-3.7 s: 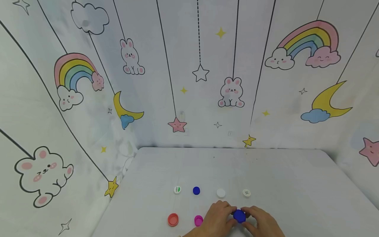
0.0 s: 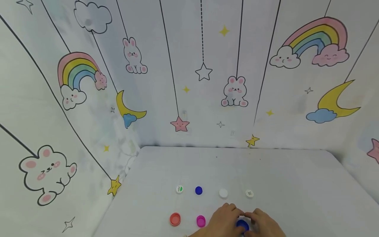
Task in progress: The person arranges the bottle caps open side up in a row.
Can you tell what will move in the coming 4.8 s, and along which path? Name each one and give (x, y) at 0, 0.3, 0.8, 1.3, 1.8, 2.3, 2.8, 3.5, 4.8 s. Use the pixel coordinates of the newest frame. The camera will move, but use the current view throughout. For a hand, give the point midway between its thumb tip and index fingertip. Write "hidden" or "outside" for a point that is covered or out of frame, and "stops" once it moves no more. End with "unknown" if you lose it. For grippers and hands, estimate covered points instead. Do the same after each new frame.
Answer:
white bottle cap with dark print: hidden (263, 228) (263, 228) (263, 228) (263, 228) (265, 225) (265, 214) (266, 211) (267, 219)
left hand: (247, 224) (251, 223) (259, 229) (263, 233) (263, 231) (265, 226) (267, 217) (266, 212) (267, 220)
right hand: (246, 227) (252, 225) (261, 229) (268, 234) (265, 233) (268, 229) (268, 216) (268, 210) (269, 222)

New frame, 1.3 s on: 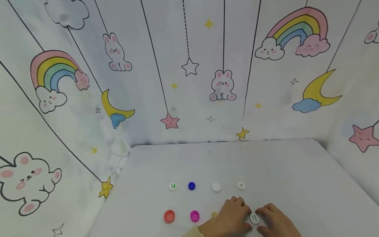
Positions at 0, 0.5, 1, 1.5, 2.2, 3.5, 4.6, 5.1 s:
white bottle cap with dark print: (255, 219) (254, 218) (256, 215) (255, 205) (256, 201) (257, 209) (259, 217) (259, 218)
left hand: (253, 223) (254, 221) (256, 216) (257, 208) (256, 202) (257, 210) (259, 217) (255, 211)
right hand: (258, 223) (256, 222) (258, 219) (258, 206) (258, 200) (259, 211) (261, 221) (259, 215)

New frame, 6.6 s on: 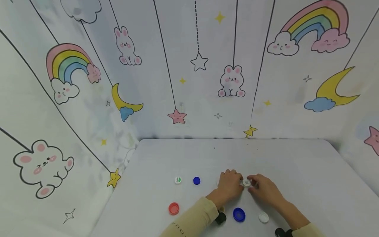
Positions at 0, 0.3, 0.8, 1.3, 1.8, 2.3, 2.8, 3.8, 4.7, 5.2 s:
white bottle cap with small logo: (246, 182) (247, 182) (247, 182) (248, 180) (249, 177) (250, 176) (250, 176) (251, 177) (251, 178) (251, 182)
left hand: (245, 185) (245, 185) (246, 185) (247, 182) (249, 179) (250, 179) (250, 177) (250, 178) (250, 179) (249, 183)
right hand: (250, 185) (250, 185) (250, 186) (251, 182) (253, 180) (253, 178) (254, 177) (254, 179) (254, 180) (254, 184)

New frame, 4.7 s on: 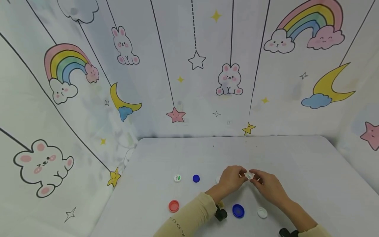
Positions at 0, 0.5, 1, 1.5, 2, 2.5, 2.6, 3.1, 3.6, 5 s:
left hand: (249, 176) (248, 180) (247, 182) (248, 183) (246, 181) (234, 178) (230, 177) (220, 180) (219, 181) (220, 175)
right hand: (252, 177) (252, 181) (252, 182) (253, 184) (249, 180) (237, 177) (236, 177) (229, 181) (225, 182) (224, 175)

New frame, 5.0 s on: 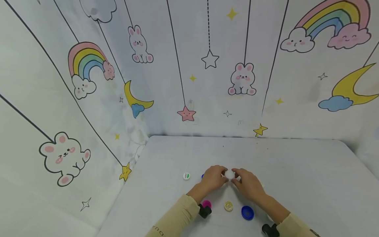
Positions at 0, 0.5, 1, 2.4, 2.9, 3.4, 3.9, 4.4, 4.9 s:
left hand: (229, 175) (230, 173) (230, 173) (230, 174) (230, 176) (229, 179) (228, 180) (228, 180) (216, 175)

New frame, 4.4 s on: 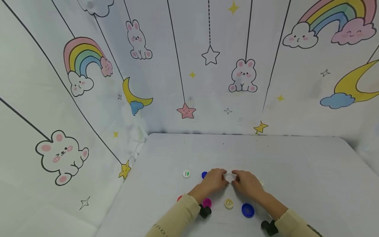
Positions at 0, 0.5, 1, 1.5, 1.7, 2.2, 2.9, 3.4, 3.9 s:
small blue bottle cap: (204, 175) (204, 175) (204, 175) (204, 175) (204, 175) (204, 176) (204, 171) (204, 169) (204, 166)
left hand: (228, 178) (216, 173) (204, 174) (203, 175) (203, 176) (204, 177) (204, 173) (205, 170) (204, 167)
right hand: (234, 178) (228, 173) (217, 174) (211, 175) (210, 176) (208, 176) (207, 173) (207, 170) (207, 167)

